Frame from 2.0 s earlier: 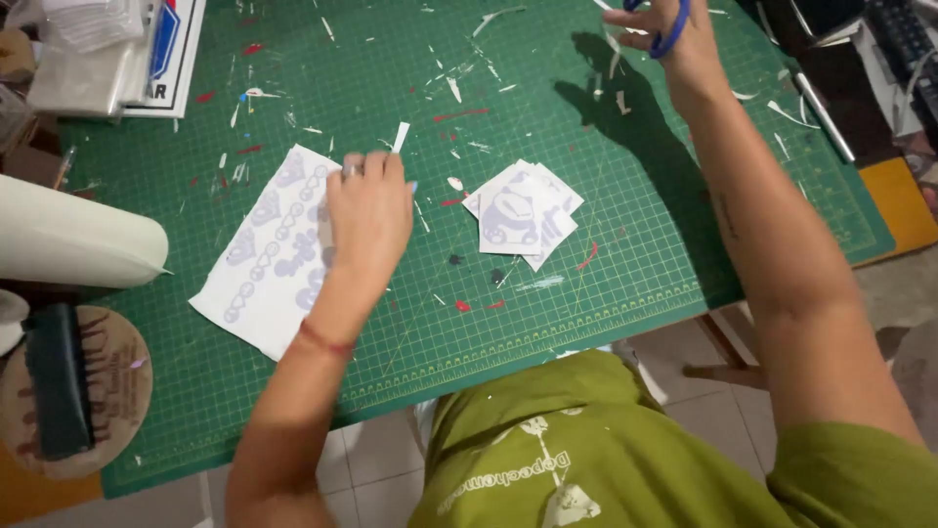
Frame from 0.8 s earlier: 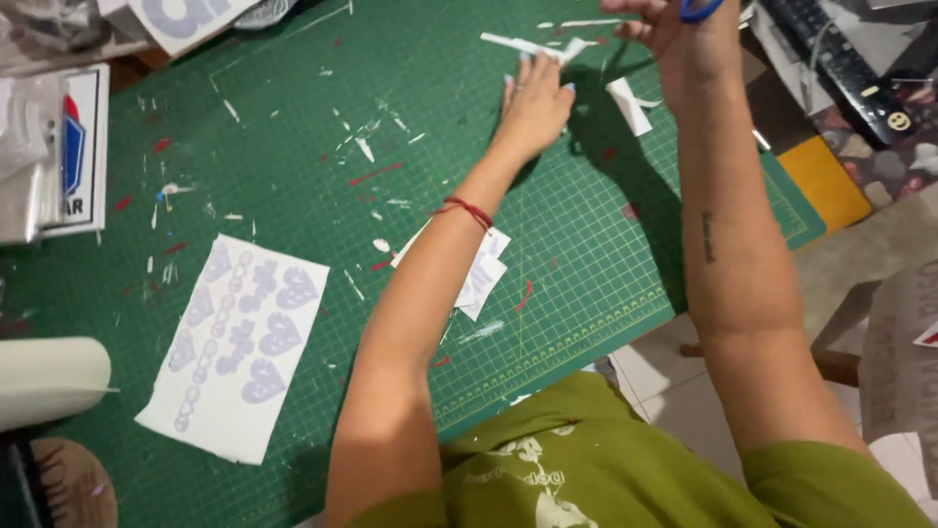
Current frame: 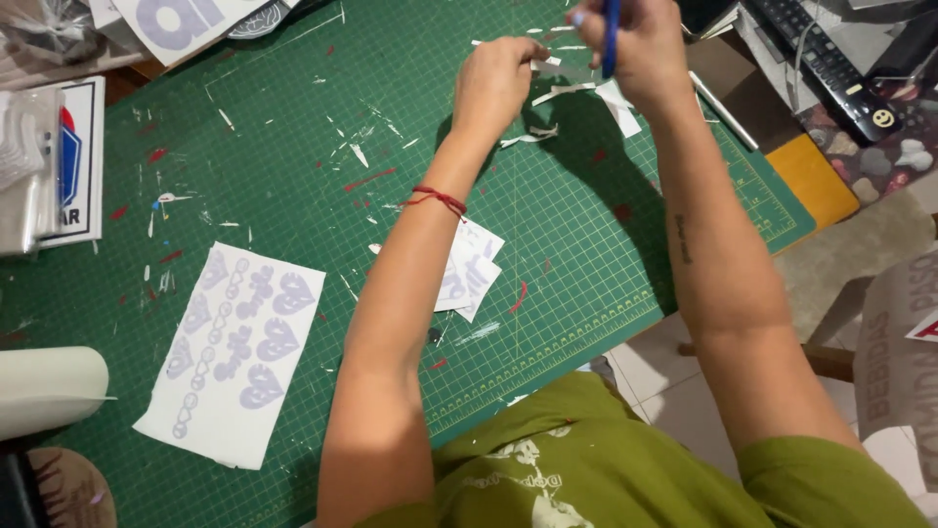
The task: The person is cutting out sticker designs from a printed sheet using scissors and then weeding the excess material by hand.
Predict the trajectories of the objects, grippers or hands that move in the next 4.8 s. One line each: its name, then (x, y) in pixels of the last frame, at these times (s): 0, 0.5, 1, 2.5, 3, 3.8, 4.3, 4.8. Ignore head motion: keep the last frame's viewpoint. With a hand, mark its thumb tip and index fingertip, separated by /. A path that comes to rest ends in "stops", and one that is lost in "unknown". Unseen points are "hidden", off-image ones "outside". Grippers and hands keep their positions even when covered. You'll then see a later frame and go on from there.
blue-handled scissors: (610, 32) (584, 36) (565, 37) (453, 107) (232, 244) (320, 74) hidden hidden
printed sticker sheet: (232, 353) (232, 353) (232, 353) (223, 350) (236, 356) (186, 195) (197, 175) (91, 200)
long white paper offcut: hidden (534, 114) (521, 113) (321, 458) stops
left hand: (521, 64)/(546, 58) (520, 57)/(540, 52) (498, 75)/(531, 41) (135, 411)/(123, 376) (217, 456)/(155, 423) (73, 351)/(81, 297) (64, 343)/(115, 326) (68, 280)/(74, 302)
right hand: (578, 23)/(575, 12) (574, 54)/(577, 7) (547, 59)/(549, 29) (419, 127)/(420, 99) (266, 266)/(254, 238) (269, 99)/(252, 60) unknown

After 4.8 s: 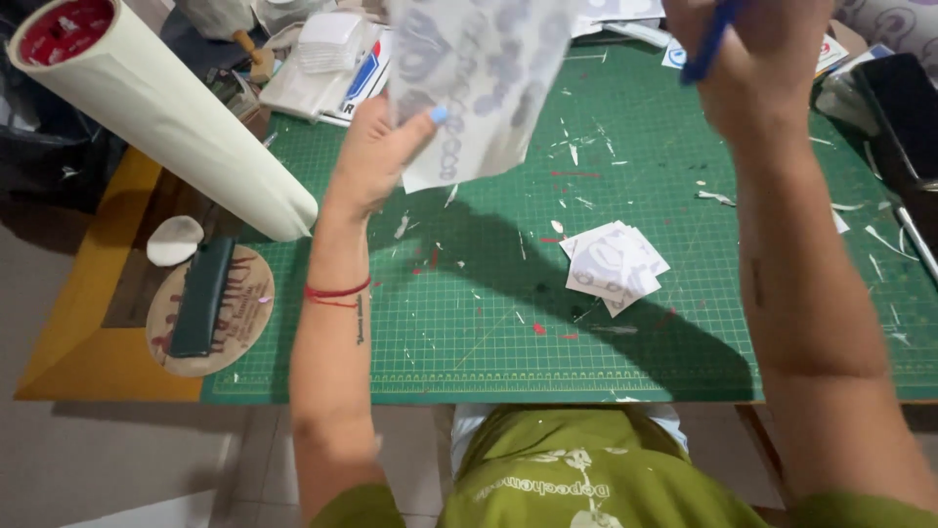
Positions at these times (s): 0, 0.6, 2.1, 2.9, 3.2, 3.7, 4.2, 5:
blue-handled scissors: hidden (663, 185) (543, 229) (628, 145) (555, 191) (575, 153) (584, 157) (563, 199)
printed sticker sheet: (472, 81) (495, 67) (502, 56) (402, 22) (436, 22) (465, 26) (476, 31) (429, 21)
left hand: (447, 116)/(441, 131) (446, 87)/(446, 39) (443, 63)/(434, 16) (455, 70)/(469, 91) (482, 69)/(502, 74) (514, 81)/(534, 74) (515, 85)/(525, 76) (489, 78)/(502, 67)

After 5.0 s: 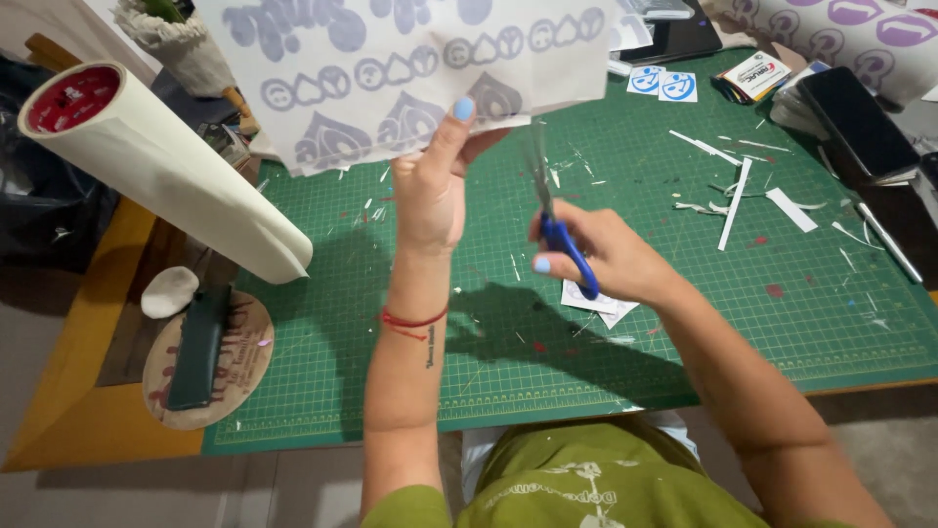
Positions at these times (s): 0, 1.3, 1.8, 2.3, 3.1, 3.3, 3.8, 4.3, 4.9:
blue-handled scissors: (550, 217) (576, 220) (562, 221) (562, 223) (554, 231) (551, 227) (555, 224) stops
printed sticker sheet: (410, 66) (517, 83) (514, 89) (507, 95) (512, 109) (527, 111) (517, 113) (534, 116) (543, 123)
left hand: (471, 111)/(481, 101) (494, 143)/(493, 112) (488, 142)/(488, 113) (486, 143)/(480, 105) (486, 144)/(486, 111) (497, 150)/(499, 115) (500, 149)/(493, 106) (511, 144)/(500, 172) (516, 147)/(502, 179)
right hand: (535, 264)/(540, 248) (564, 265)/(580, 250) (550, 267)/(563, 253) (547, 267)/(564, 262) (541, 278)/(546, 261) (540, 272)/(541, 256) (537, 265)/(557, 265) (539, 271)/(549, 261) (533, 265)/(559, 267)

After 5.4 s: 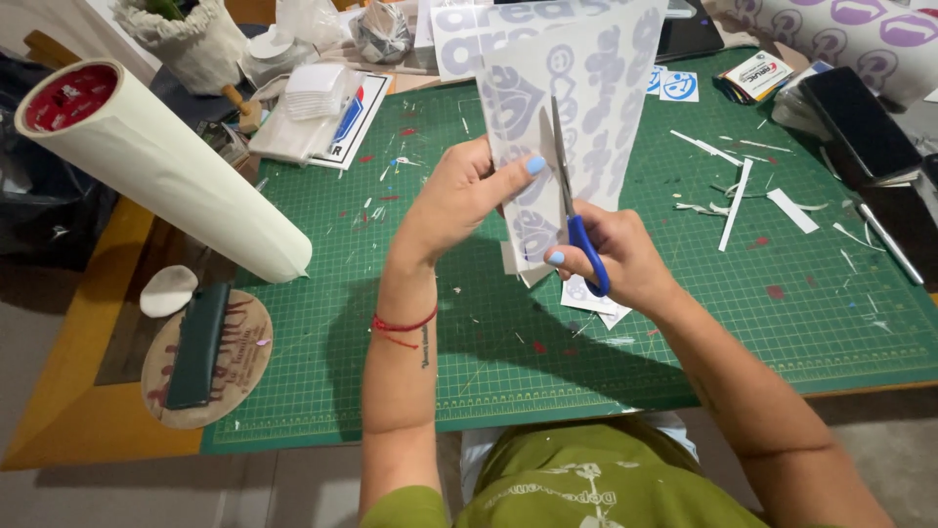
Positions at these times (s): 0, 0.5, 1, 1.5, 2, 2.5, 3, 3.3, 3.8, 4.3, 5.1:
blue-handled scissors: (572, 210) (565, 216) (569, 218) (575, 204) (515, 178) (436, 166) (543, 137) (661, 123) (787, 228) (646, 278) (644, 270)
printed sticker sheet: (569, 125) (565, 131) (552, 137) (567, 148) (521, 156) (482, 206) stops
strip of heart stickers: hidden hidden hidden hidden hidden (389, 179) (462, 151) (570, 174) (626, 196) (678, 195) (683, 199)
left hand: (542, 160)/(534, 187) (515, 134)/(508, 158) (521, 133)/(509, 165) (537, 141)/(531, 166) (479, 136)/(483, 143) (361, 147)/(367, 154) (424, 134)/(434, 142) (500, 191)/(506, 212) (567, 229)/(577, 262) (616, 226)/(615, 253) (616, 230)/(614, 259)
right hand: (539, 256)/(560, 258) (540, 266)/(560, 261) (538, 260)/(560, 263) (546, 247)/(565, 248) (487, 214)/(510, 222) (416, 169)/(428, 187) (535, 179)/(529, 152) (640, 158)/(639, 121) (728, 262)/(733, 235) (621, 321)/(630, 293) (625, 310)/(621, 280)

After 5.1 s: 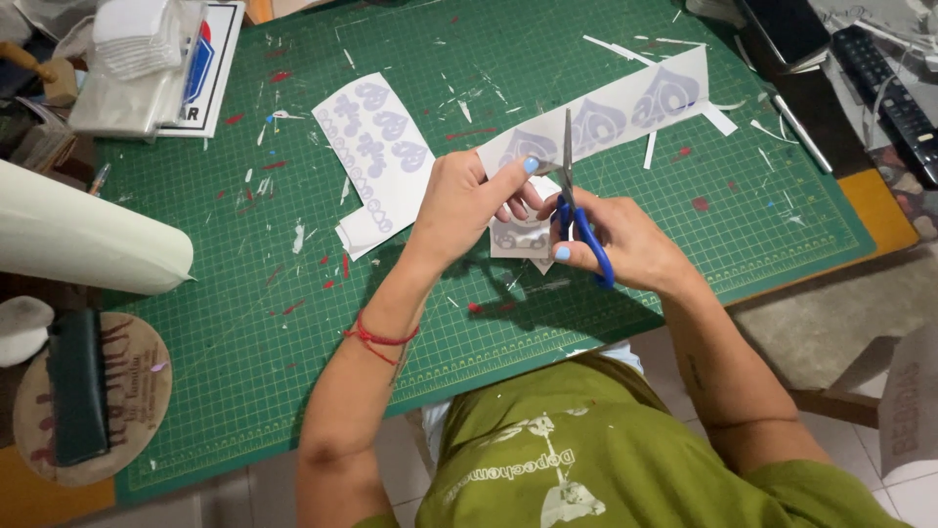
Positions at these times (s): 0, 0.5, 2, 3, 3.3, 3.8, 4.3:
blue-handled scissors: (569, 205) (589, 203) (600, 216) (561, 201) (561, 198) (559, 196) (573, 245)
strip of heart stickers: (598, 120) (592, 72) (560, 70) (590, 113) (590, 111) (575, 112) (565, 153)
left hand: (530, 168)/(534, 201) (526, 143)/(551, 145) (506, 129)/(514, 143) (533, 156)/(519, 186) (529, 158)/(514, 186) (526, 164)/(519, 180) (516, 157)/(518, 140)
right hand: (554, 254)/(547, 218) (592, 252)/(533, 229) (575, 260)/(565, 208) (539, 258)/(539, 219) (537, 254)/(544, 223) (533, 244)/(550, 237) (567, 282)/(588, 264)

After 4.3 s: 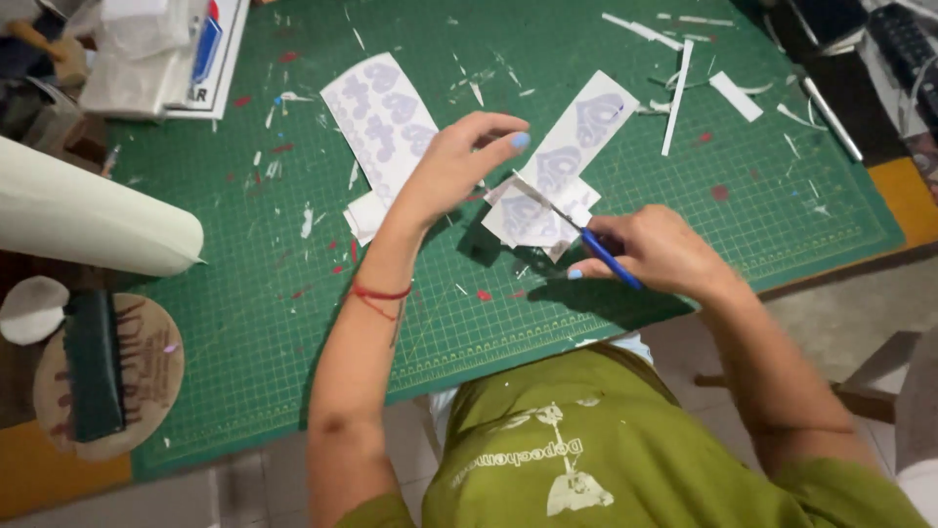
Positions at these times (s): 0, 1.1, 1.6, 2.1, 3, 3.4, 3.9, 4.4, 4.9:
blue-handled scissors: (583, 235) (639, 206) (609, 190) (610, 190) (619, 230) (619, 216) (614, 212) (628, 212) (650, 198)
strip of heart stickers: (576, 139) (555, 101) (568, 128) (570, 127) (568, 183) (568, 175) (570, 170) (559, 155) (558, 211)
left hand: (525, 144)/(527, 126) (523, 117)/(516, 132) (528, 141)/(524, 153) (532, 143)/(533, 148) (543, 161)/(538, 169) (552, 155)/(548, 158) (551, 147)/(548, 163) (536, 144)/(530, 162) (535, 180)/(549, 174)
right hand: (576, 273)/(599, 254) (632, 252)/(641, 233) (601, 241)/(609, 213) (601, 243)/(612, 215) (623, 270)/(638, 254) (621, 256)/(646, 243) (611, 252)/(643, 238) (621, 240)/(650, 242) (654, 237)/(634, 239)

